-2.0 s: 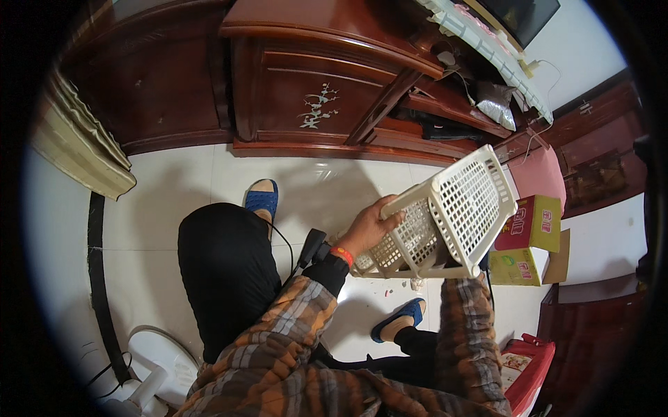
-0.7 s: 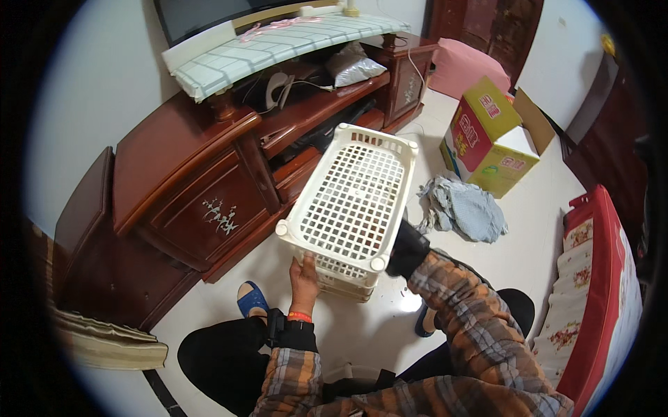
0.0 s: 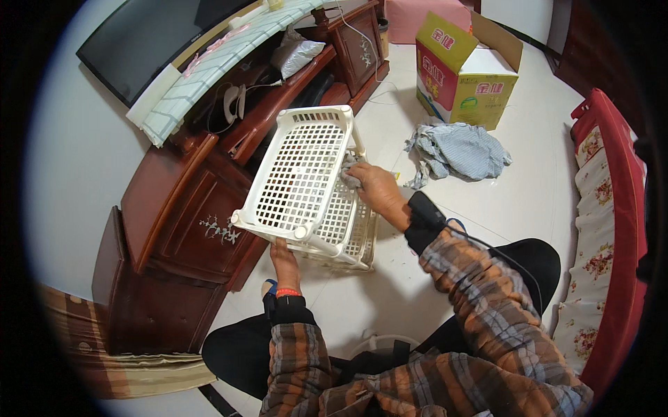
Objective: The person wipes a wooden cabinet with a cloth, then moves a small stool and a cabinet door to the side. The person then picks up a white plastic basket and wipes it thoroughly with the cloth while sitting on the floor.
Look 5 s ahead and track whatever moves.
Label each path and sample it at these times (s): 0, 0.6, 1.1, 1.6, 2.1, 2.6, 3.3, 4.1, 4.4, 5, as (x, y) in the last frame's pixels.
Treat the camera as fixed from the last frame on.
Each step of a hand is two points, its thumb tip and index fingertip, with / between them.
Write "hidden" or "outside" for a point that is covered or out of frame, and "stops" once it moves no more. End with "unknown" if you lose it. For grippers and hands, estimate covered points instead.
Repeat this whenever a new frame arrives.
white plastic tiered basket rack: (309, 190) (290, 184) (292, 190) (291, 189) (288, 179) (290, 198) (304, 192) (316, 181) stops
gray-brown cleaning cloth: (352, 173) (311, 212) (363, 185) (366, 225) (358, 178) (335, 238) (384, 207) hidden hidden (375, 215)
left hand: (278, 237)/(281, 227) (292, 246)/(274, 239) (311, 229)/(311, 240) (312, 233)/(310, 241) (294, 221)/(298, 234) (257, 235)/(262, 232) (273, 227)/(253, 224) (271, 210)/(264, 212) stops
right hand: (357, 186)/(349, 175) (311, 232)/(302, 218) (339, 183)/(333, 178) (341, 178)/(331, 170) (305, 178)/(301, 168) (321, 212)/(319, 218) (349, 181)/(350, 167) (349, 185)/(344, 176) (350, 191)/(344, 180) (353, 182)/(352, 177)

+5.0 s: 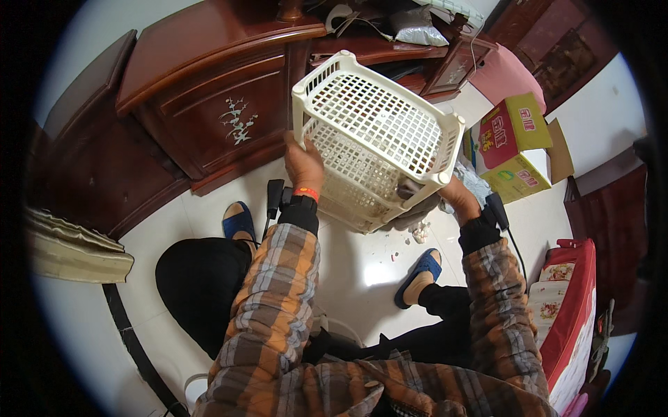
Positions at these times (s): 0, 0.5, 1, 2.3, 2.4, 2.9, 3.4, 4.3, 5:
white plastic tiered basket rack: (374, 144) (351, 155) (358, 158) (367, 149) (368, 148) (365, 160) (368, 157) (364, 146) (375, 153)
gray-brown cleaning cloth: (409, 211) (432, 188) (425, 201) (360, 237) (354, 233) (354, 228) (368, 233) (340, 225) (364, 240)
left hand: (306, 137)/(297, 132) (309, 149)/(299, 150) (304, 177)/(297, 158) (314, 182)/(310, 164) (315, 183)/(312, 166) (314, 191)/(312, 180) (312, 180)/(311, 176) (321, 181)/(315, 175) (325, 184)/(322, 177)
right hand: (415, 171)/(409, 165) (467, 160)/(455, 150) (435, 144)/(428, 140) (344, 156)/(344, 149) (334, 161)/(336, 154) (320, 175)/(313, 159) (346, 186)/(342, 175) (316, 169)/(316, 154) (339, 199)/(330, 188)

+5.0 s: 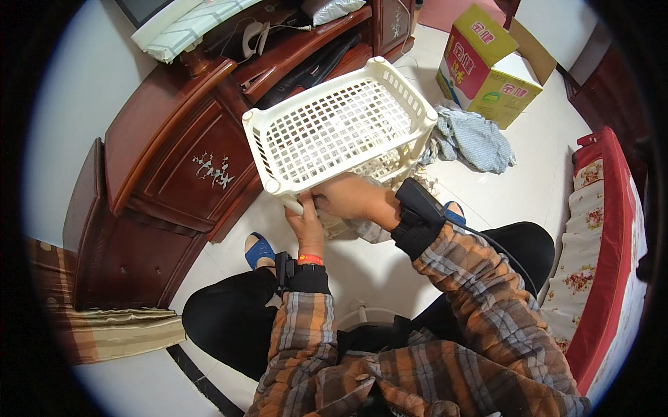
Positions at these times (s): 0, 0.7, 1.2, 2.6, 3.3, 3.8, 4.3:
white plastic tiered basket rack: (339, 141) (340, 139) (346, 138) (331, 134) (328, 129) stops
gray-brown cleaning cloth: (360, 226) (373, 220) (372, 220) (392, 215) (387, 214) (379, 213) (378, 207)
left hand: (305, 190)/(303, 184) (323, 187)/(296, 172) (319, 185)/(300, 175) (377, 135)/(375, 128) (382, 140)/(378, 130) (379, 152)/(378, 148) (365, 128)/(364, 120)
right hand: (319, 199)/(310, 192) (366, 159)/(361, 154) (370, 171)/(360, 160) (394, 149)/(395, 140) (391, 152)/(391, 133) (388, 143)/(396, 129) (381, 138)/(383, 130)

